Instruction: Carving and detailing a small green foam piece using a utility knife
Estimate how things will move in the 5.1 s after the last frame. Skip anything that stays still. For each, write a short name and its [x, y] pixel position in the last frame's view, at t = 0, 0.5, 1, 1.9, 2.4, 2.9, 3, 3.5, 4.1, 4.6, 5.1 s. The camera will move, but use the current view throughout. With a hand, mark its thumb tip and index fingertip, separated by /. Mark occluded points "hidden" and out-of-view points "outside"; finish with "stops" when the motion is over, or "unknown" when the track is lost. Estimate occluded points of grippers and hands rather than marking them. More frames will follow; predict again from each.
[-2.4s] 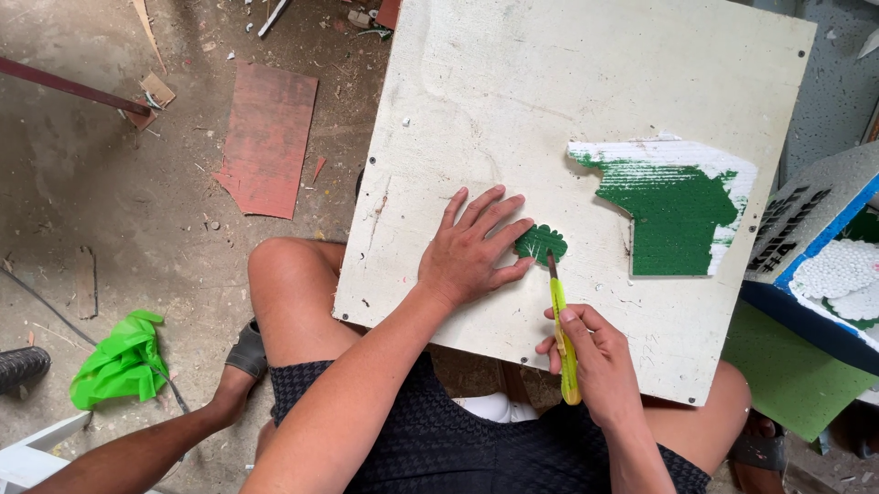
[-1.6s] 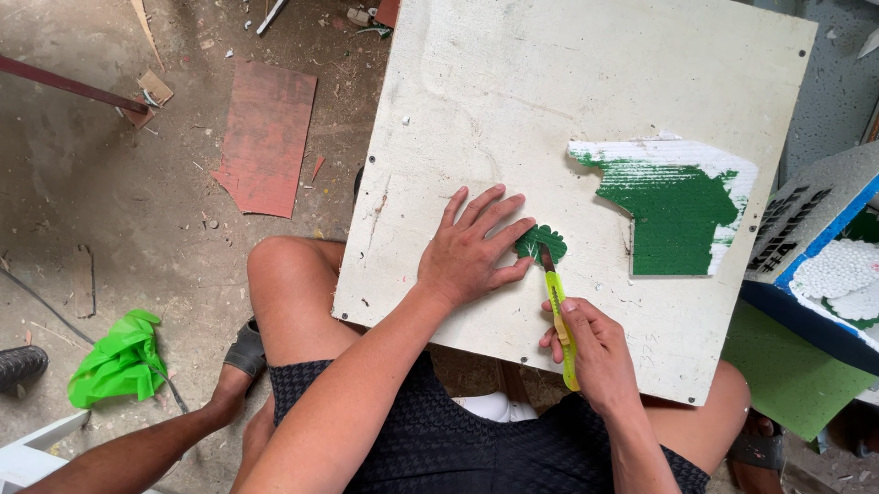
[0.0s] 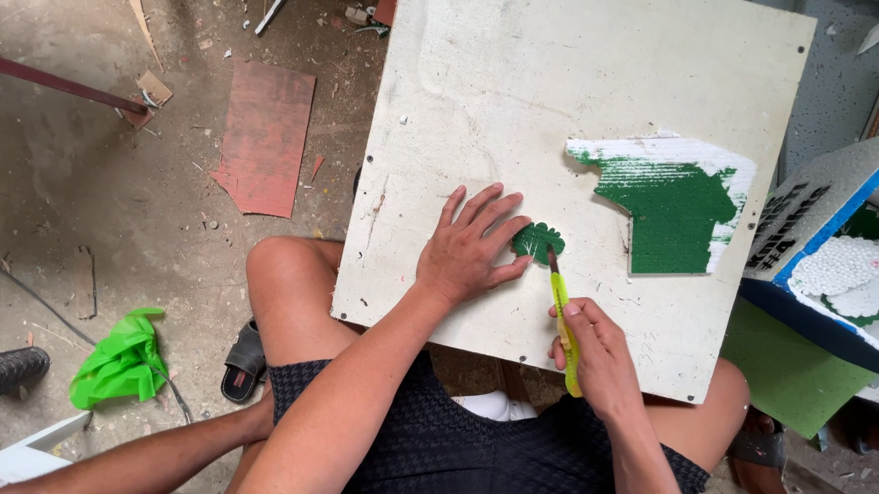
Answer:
yellow-green utility knife: [563, 320] [552, 320] [550, 315] [567, 305] stops
right hand: [569, 305]/[547, 319] [556, 305]/[539, 320] [553, 301]/[539, 316] [578, 301]/[552, 319] [576, 297]/[553, 324] [579, 298]/[556, 323] [578, 299]/[557, 324] [571, 304]/[561, 316] [574, 300]/[564, 324] [570, 304]/[568, 309] [571, 305]/[569, 309]

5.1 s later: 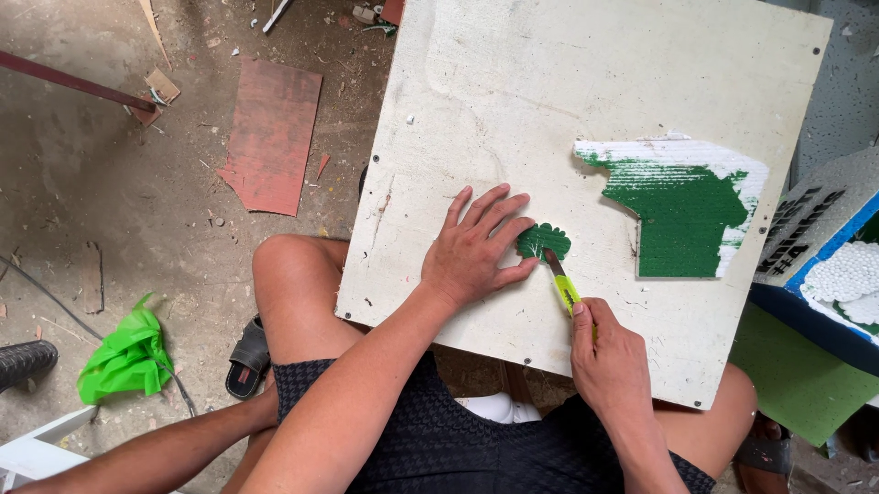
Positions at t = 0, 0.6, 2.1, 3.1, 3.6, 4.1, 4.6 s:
yellow-green utility knife: [573, 305] [577, 296] [590, 239] [589, 240] [595, 258] [560, 315] [557, 318]
left hand: [539, 257]/[529, 223] [539, 260]/[530, 223] [524, 223]/[526, 217] [536, 268]/[527, 258] [531, 262]/[534, 223] stops
right hand: [578, 309]/[576, 312] [587, 299]/[570, 310] [558, 249]/[571, 249] [558, 249]/[571, 252] [599, 257]/[582, 250] [557, 321]/[560, 284] [556, 318]/[556, 282]

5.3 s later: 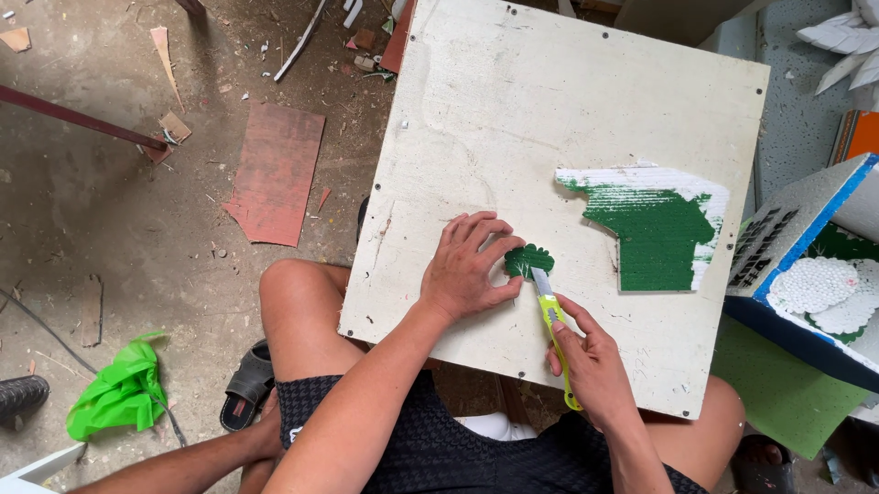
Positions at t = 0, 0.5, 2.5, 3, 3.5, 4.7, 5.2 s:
yellow-green utility knife: [556, 333] [555, 332] [574, 273] [577, 275] [574, 271] outside outside
large green-painted white foam sheet: [654, 228] [654, 228] [654, 228] [654, 228] [654, 228] outside [868, 292]
right hand: [554, 325]/[549, 296] [553, 325]/[547, 296] [542, 275]/[567, 264] [542, 274]/[567, 263] [541, 275]/[567, 263] outside outside

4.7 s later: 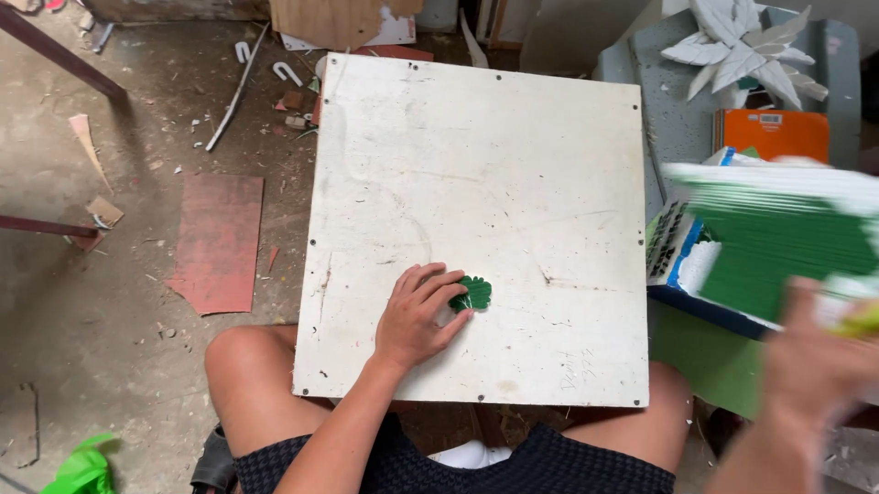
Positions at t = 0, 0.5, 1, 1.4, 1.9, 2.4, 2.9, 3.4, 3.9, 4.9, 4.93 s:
yellow-green utility knife: [860, 322] [855, 277] [711, 296] [597, 311] [506, 349] [486, 365] stops
large green-painted white foam sheet: [780, 240] [761, 263] [745, 261] [729, 259] stops
right hand: [793, 281]/[817, 311] [793, 256]/[828, 278] unknown

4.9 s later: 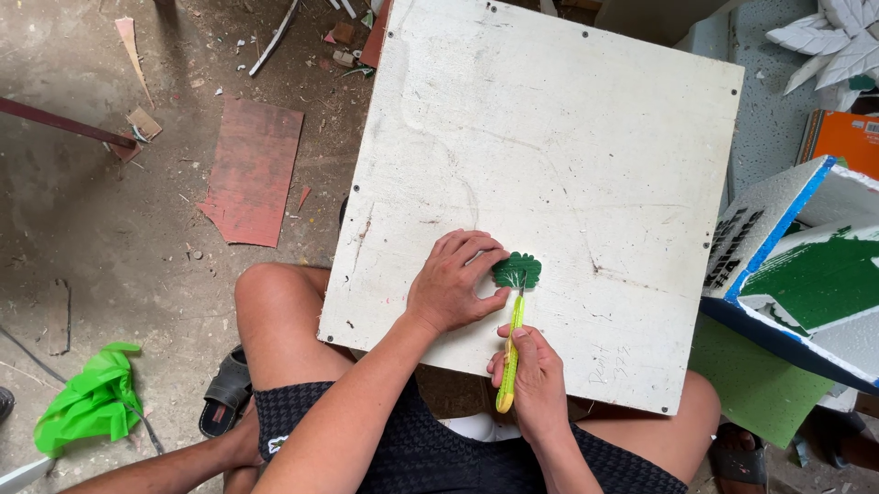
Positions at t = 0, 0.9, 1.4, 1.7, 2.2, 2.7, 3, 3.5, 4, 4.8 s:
right hand: [520, 327]/[496, 336] [518, 336]/[493, 344] [517, 338]/[492, 346] [522, 343]/[496, 349] [526, 332]/[497, 336] [526, 332]/[497, 337] [525, 331]/[497, 336] [514, 345]/[491, 349] [507, 335]/[497, 337] [511, 333]/[499, 333]

